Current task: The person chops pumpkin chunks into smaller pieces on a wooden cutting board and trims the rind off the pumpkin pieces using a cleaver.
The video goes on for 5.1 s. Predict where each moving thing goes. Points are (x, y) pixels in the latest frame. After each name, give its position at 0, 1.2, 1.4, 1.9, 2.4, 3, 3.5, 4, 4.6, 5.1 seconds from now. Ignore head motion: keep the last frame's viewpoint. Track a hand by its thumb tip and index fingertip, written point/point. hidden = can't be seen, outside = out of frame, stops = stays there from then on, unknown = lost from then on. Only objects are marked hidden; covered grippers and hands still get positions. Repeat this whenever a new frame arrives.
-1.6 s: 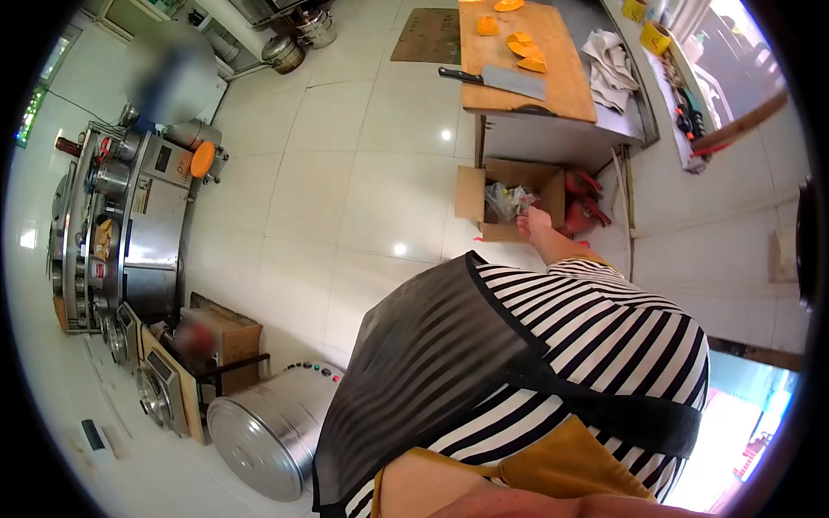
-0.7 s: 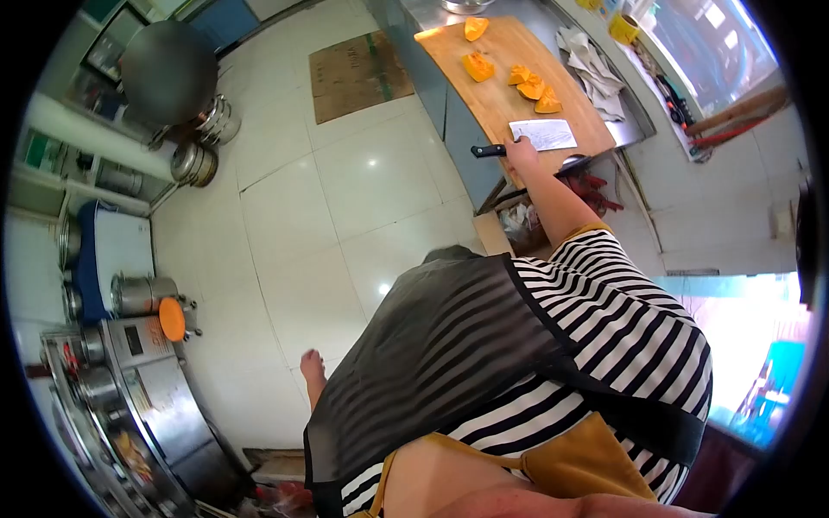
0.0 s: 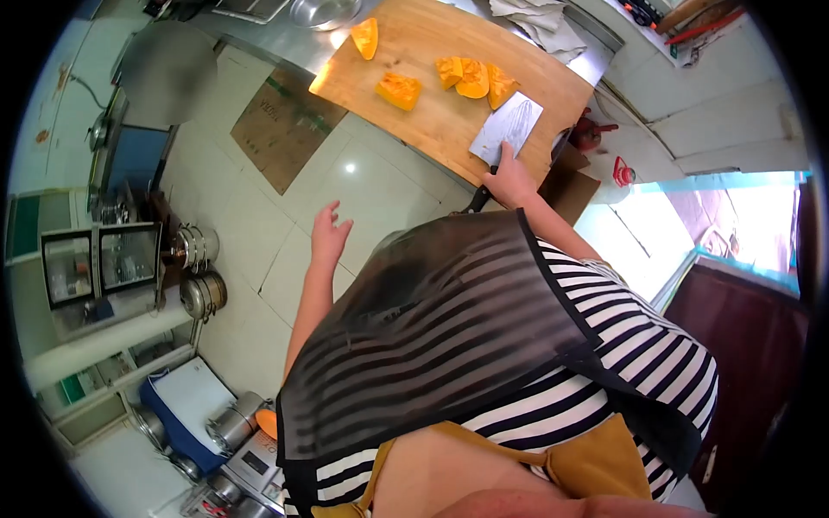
cleaver with black handle: (501, 137) (419, 83) (423, 85) (412, 82) (447, 63) (423, 83) (397, 69) (379, 63) (507, 113) (532, 171)
pointed pumpkin wedge: (365, 38) (365, 38) (365, 38) (365, 38) (365, 38) (368, 39) (375, 72) (372, 76) (377, 67) (377, 58)
blocky pumpkin chunk: hidden hidden hidden hidden hidden hidden hidden (382, 57) (390, 58) (409, 40)
squarish pumpkin chunk: (399, 89) (406, 92) (406, 90) (407, 92) (416, 78) (434, 59) stops
left hand: (351, 223)/(337, 203) (398, 102)/(391, 82) (397, 101)/(389, 84) (399, 101)/(390, 87) (400, 84)/(400, 64) (366, 56)/(355, 43) (364, 84)/(362, 74) (362, 84)/(360, 77) (380, 69)/(376, 41) (397, 43)/(403, 24)
right hand: (490, 175)/(510, 146) (420, 105)/(428, 99) (424, 107)/(432, 99) (420, 103)/(423, 97) (437, 80)/(446, 72) (425, 105)/(431, 98) (400, 88)/(407, 81) (385, 84)/(388, 78) (476, 126)/(485, 125) (513, 178)/(518, 180)

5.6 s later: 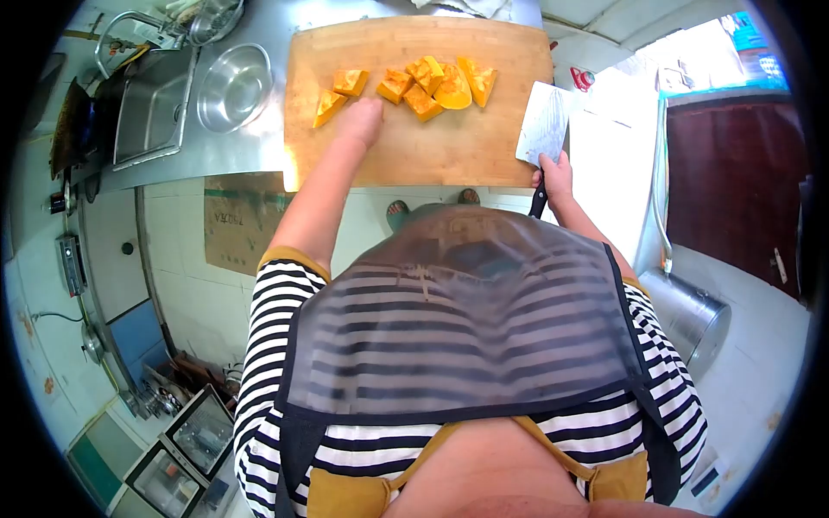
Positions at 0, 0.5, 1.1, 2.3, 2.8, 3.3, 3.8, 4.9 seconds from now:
cleaver with black handle: (544, 132) (542, 130) (519, 105) (522, 124) (522, 124) (523, 124) (564, 136) (476, 65)
large rounded pumpkin chunk: (452, 88) (452, 88) (452, 88) (452, 88) (452, 88) (450, 75) (422, 69) (422, 69)
left hand: (380, 115)/(380, 112) (386, 121)/(386, 117) (538, 144)/(539, 142) (440, 165)/(439, 162) (334, 132)/(328, 115) (466, 109)/(468, 100) (484, 90)/(467, 64) (468, 96)/(466, 93)
right hand: (542, 155)/(544, 153) (542, 156)/(543, 151) (552, 141)/(539, 136) (599, 112)/(599, 101) (572, 126)/(575, 118) (546, 160)/(551, 140) (568, 175)/(573, 172) (499, 103)/(506, 98)

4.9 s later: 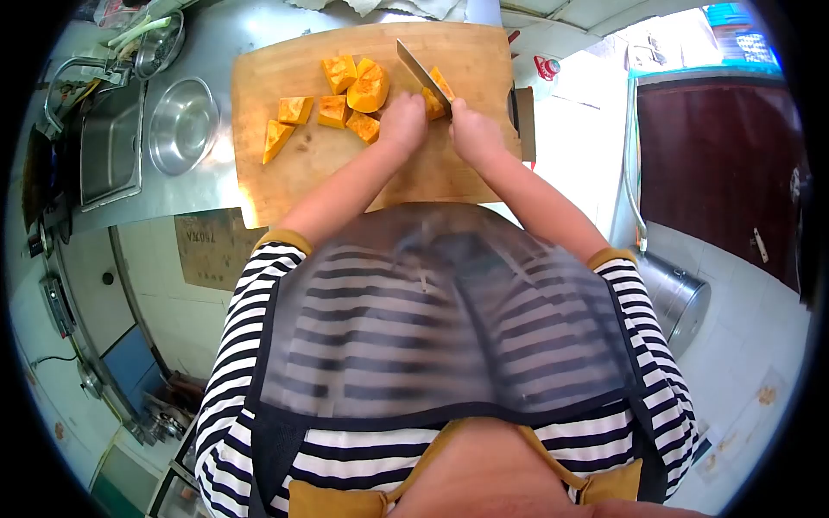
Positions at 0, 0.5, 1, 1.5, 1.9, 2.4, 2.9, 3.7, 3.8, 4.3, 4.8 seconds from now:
cleaver with black handle: (427, 78) (461, 92) (495, 124) (473, 136) (449, 138) (438, 140) (433, 153) (410, 139) (406, 132) (418, 139) (434, 126)
triangular pumpkin chunk: (434, 104) (430, 109) (433, 110) (408, 140) stops
left hand: (419, 113)/(417, 109) (418, 125)/(416, 112) (432, 123)/(429, 96) (406, 125)/(411, 138) (394, 123)/(395, 132) (401, 131)/(400, 128) (400, 130)/(398, 127) (389, 136)/(393, 129) (392, 135)/(395, 129) (396, 134)/(398, 131) (400, 133)/(401, 129)
right hand: (453, 120)/(460, 114) (478, 130)/(487, 127) (511, 166)/(519, 165) (497, 177)/(505, 173) (478, 177)/(486, 170) (477, 183)/(480, 174) (470, 200)/(466, 183) (459, 190)/(452, 168) (456, 184)/(449, 163) (464, 190)/(460, 174) (452, 171)/(456, 164)

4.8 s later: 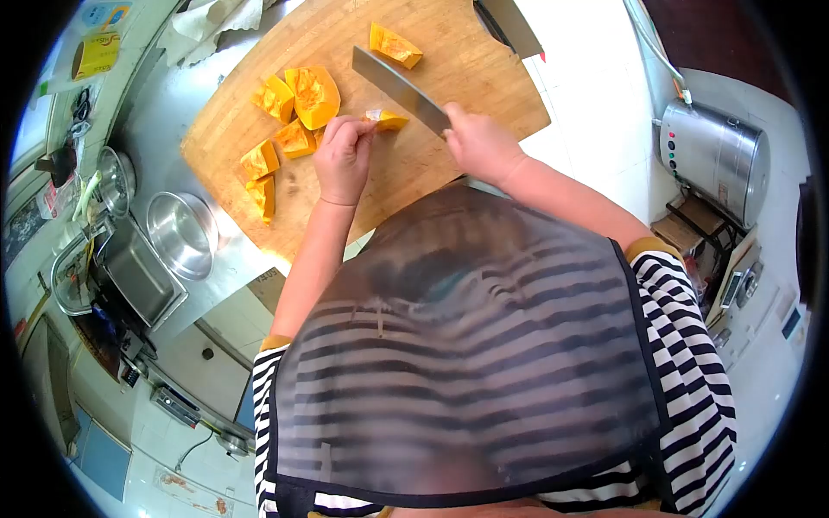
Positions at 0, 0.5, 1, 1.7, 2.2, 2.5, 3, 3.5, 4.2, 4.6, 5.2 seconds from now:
cleaver with black handle: (407, 95) (413, 112) (415, 115) (395, 116) (415, 94) (427, 95) (376, 172) (370, 193) (421, 113) (427, 105) (386, 135)
triangular pumpkin chunk: (386, 120) (401, 123) (398, 124) (406, 126) (402, 125) (391, 123) hidden hidden (387, 160) (390, 150) (399, 156)
left hand: (372, 129)/(370, 127) (385, 120)/(388, 116) (382, 122)/(387, 119) (390, 125)/(391, 124) (420, 132)/(386, 103) (402, 129)/(382, 99) (406, 151)/(410, 146) (407, 162)/(410, 151) (397, 165)/(403, 159) (374, 145)/(393, 139) (370, 138)/(408, 136)
right hand: (453, 139)/(453, 127) (484, 143)/(467, 120) (494, 148)/(478, 131) (472, 155)/(457, 134) (463, 132)/(458, 115) (478, 136)/(468, 116) (460, 154)/(432, 148) (446, 169)/(417, 163) (490, 125)/(468, 114) (486, 148)/(472, 127) (457, 161)/(434, 146)

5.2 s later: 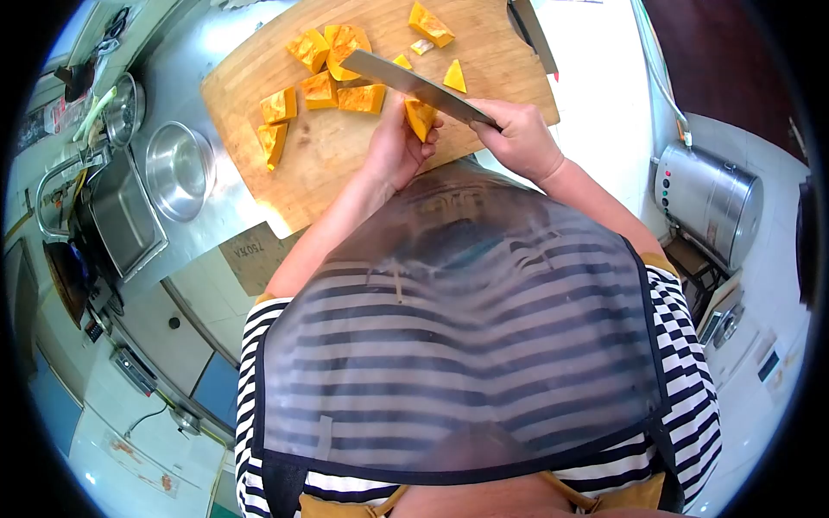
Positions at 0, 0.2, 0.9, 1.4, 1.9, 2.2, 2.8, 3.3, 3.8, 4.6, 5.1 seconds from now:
cleaver with black handle: (417, 87) (422, 88) (433, 97) (437, 97) (430, 111) (429, 120) (432, 111) (432, 124) (430, 123) (450, 93) (449, 84)
triangular pumpkin chunk: (420, 118) (421, 125) (425, 114) (425, 115) (424, 116) (424, 116) (422, 113) hidden hidden (352, 149) hidden
left hand: (396, 95)/(431, 102) (402, 107)/(432, 116) (405, 104)/(415, 123) (411, 108)/(419, 117) (411, 115)/(422, 116) (410, 118)/(418, 113) (408, 110)/(418, 113) (405, 115)/(418, 115) (413, 122)/(418, 120) (343, 153)/(345, 141) (299, 168)/(290, 145)
right hand: (478, 122)/(459, 104) (474, 125)/(462, 109) (480, 128)/(468, 116) (493, 126)/(476, 112) (506, 136)/(486, 121) (507, 147)/(483, 126) (504, 130)/(484, 116) (508, 142)/(484, 125) (504, 142)/(479, 123) (500, 114)/(487, 102) (486, 124)/(480, 108)

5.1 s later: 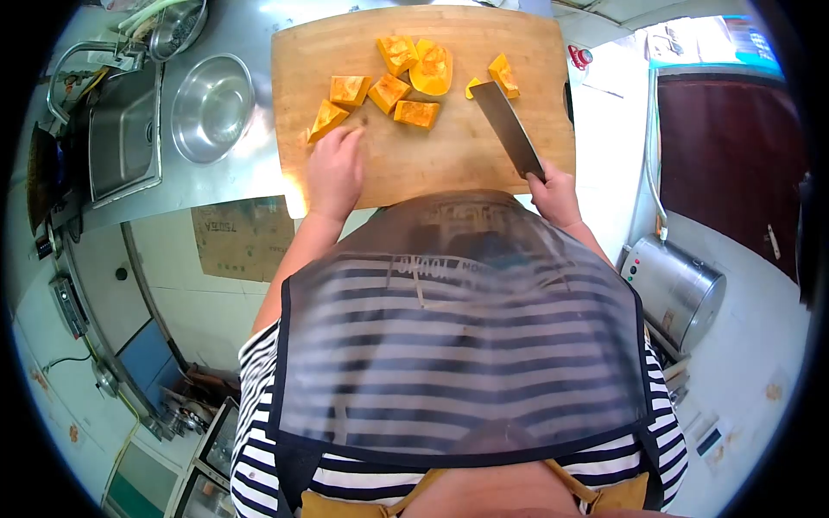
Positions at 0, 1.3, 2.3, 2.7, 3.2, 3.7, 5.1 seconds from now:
cleaver with black handle: (510, 132) (476, 130) (477, 134) (471, 145) (462, 142) (445, 121) (460, 138)
oblong pumpkin chunk: (416, 114) (416, 114) (452, 137) (445, 136) (446, 136) (451, 142) (441, 134)
left hand: (356, 154)/(359, 128) (431, 151)/(429, 153) (452, 146)/(461, 135) (448, 150)/(454, 137) (450, 151)/(455, 134) (451, 151)/(455, 137) (445, 155)/(447, 137)
right hand: (530, 176)/(527, 161) (515, 161)/(507, 145) (513, 174)/(506, 160) (515, 191)/(508, 169) (512, 195)/(502, 169) (494, 172)/(484, 154) (519, 172)/(510, 156)

